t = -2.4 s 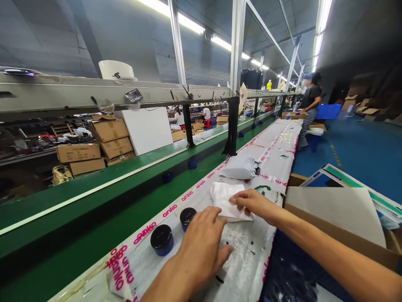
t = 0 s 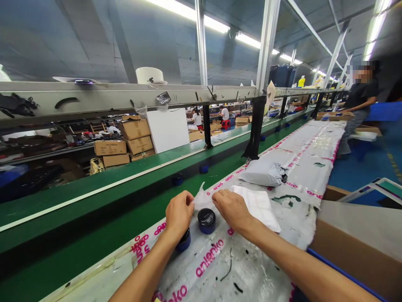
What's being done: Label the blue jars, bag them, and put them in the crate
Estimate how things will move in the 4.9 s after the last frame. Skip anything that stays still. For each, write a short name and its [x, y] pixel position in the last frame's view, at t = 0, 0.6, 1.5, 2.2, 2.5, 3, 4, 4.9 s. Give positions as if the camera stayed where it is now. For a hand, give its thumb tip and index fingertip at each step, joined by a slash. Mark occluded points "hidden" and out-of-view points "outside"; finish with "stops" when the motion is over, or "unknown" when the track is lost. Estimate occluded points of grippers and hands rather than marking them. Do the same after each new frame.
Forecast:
blue jar with black lid: [207, 221] [207, 222] [207, 214] [207, 203] [205, 201] [209, 200] [213, 201] [221, 196]
small clear plastic bag: [202, 199] [207, 214] [206, 211] [207, 204] [206, 201] [209, 201] [214, 201] [222, 195]
left hand: [190, 205]/[193, 202] [192, 222]/[197, 223] [196, 220]/[198, 224] [194, 202]/[198, 201] [194, 196]/[198, 195] [204, 194]/[202, 195] [213, 197]/[211, 199] [223, 200]/[223, 188]
right hand: [217, 200]/[215, 202] [220, 217]/[219, 221] [216, 220]/[216, 223] [217, 193]/[214, 193] [221, 187]/[215, 186] [218, 209]/[215, 205] [249, 213]/[250, 211] [253, 215]/[254, 214]

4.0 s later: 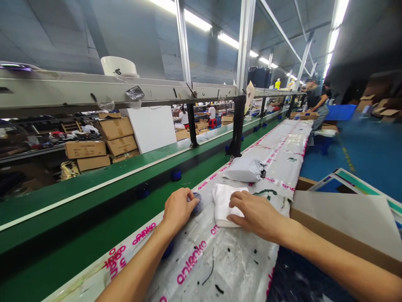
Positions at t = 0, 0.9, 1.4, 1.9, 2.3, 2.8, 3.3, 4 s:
blue jar with black lid: [195, 203] [203, 197] stops
small clear plastic bag: [196, 203] [204, 196] stops
small clear plastic bag: hidden hidden hidden hidden hidden [230, 205] [232, 205] [240, 203]
left hand: [195, 199]/[193, 201] [205, 201]/[205, 189] [222, 209]/[223, 204] [218, 216]/[225, 205] [219, 218]/[224, 209] [223, 222]/[223, 203] [229, 222]/[228, 209] [234, 223]/[230, 217]
right hand: [230, 213]/[231, 210] [234, 214]/[235, 213] [234, 213]/[233, 215] [236, 208]/[232, 206] [232, 219]/[228, 212] [231, 210]/[232, 214] [234, 208]/[236, 212] [244, 192]/[245, 196]

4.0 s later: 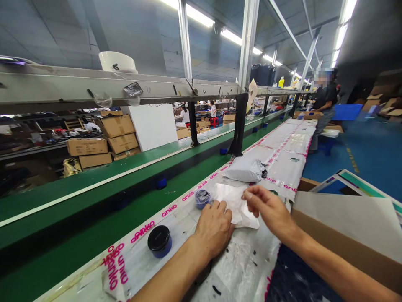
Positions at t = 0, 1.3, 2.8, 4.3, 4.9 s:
small clear plastic bag: [239, 204] [269, 193] [247, 203] [145, 260] [143, 238]
small clear plastic bag: hidden [225, 231] [225, 231] [163, 258] [163, 258]
left hand: [233, 224]/[229, 218] [207, 229]/[208, 222] [232, 251]/[220, 232] [140, 249]/[135, 253] [119, 245]/[140, 235]
right hand: [244, 192]/[244, 197] [270, 174]/[270, 175] [245, 190]/[246, 190] [133, 239]/[147, 243] [163, 233]/[157, 242]

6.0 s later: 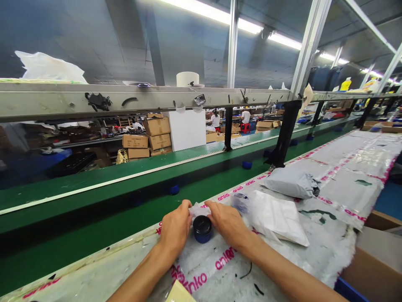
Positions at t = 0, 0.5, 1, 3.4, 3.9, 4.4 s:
blue jar with black lid: [202, 228] [202, 229] [202, 227] [226, 209] stops
blue jar with black lid: [136, 200] [136, 200] [136, 200] [136, 200] [105, 202] [128, 201]
small clear plastic bag: [199, 210] [200, 217] [202, 225] [228, 207] stops
small clear plastic bag: [250, 213] [250, 213] [250, 213] hidden hidden [235, 239]
left hand: [187, 215]/[190, 211] [184, 235]/[192, 235] [189, 238]/[194, 241] [233, 222]/[216, 194] [126, 205]/[117, 196] [137, 204]/[133, 195]
right hand: [212, 214]/[207, 211] [217, 227]/[214, 231] [219, 237]/[214, 240] unknown

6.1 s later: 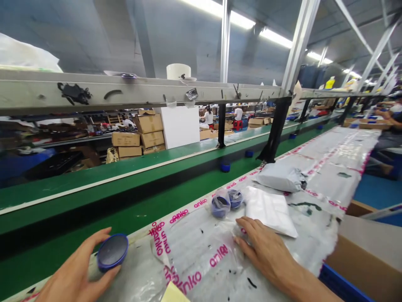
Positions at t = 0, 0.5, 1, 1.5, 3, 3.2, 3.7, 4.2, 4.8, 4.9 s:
blue jar with black lid: [112, 252] [191, 231] stops
small clear plastic bag: [234, 235] [238, 236] [226, 251] stops
yellow label sheet: [174, 294] [174, 294] [174, 294] outside outside outside outside stops
small clear label sticker: hidden hidden hidden hidden [183, 286] [184, 273] [190, 229] stops
left hand: [122, 257]/[119, 232] [188, 241]/[194, 219] [185, 254]/[187, 243] outside/[177, 261] outside/[184, 274] outside/[173, 264] [200, 247]/[185, 227] [194, 247]/[193, 223] stops
right hand: [240, 235]/[237, 223] [248, 237]/[245, 220] [213, 280]/[204, 276] outside/[178, 294] [193, 293]/[186, 299] [193, 276]/[190, 282] [196, 226]/[197, 231] stops

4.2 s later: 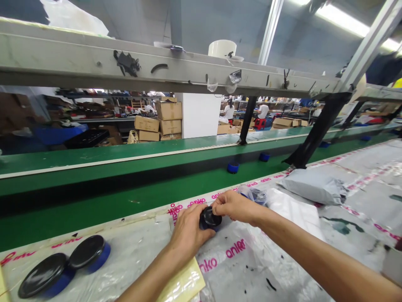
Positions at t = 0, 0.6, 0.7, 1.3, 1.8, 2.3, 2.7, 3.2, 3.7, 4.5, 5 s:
small clear plastic bag: [248, 247] [248, 247] [248, 247] [248, 247] [248, 247] [248, 247] [248, 247] [248, 247] [239, 233] [228, 236] [233, 223]
left hand: [211, 232]/[212, 210] [211, 231]/[213, 211] [211, 232]/[213, 211] [211, 231]/[212, 210] [211, 230]/[212, 208] [210, 229]/[212, 207] [211, 227]/[212, 207] [214, 220]/[211, 199] [235, 217]/[228, 210] [219, 216]/[216, 226] [212, 216]/[201, 208]
right hand: [218, 213]/[221, 216] [218, 214]/[220, 217] [218, 214]/[218, 217] [218, 213]/[218, 216] [218, 213]/[219, 215] [215, 212]/[218, 214] [217, 205]/[214, 200] [253, 228]/[244, 219] [246, 217]/[234, 213] [243, 213]/[239, 225] [254, 207]/[248, 213]

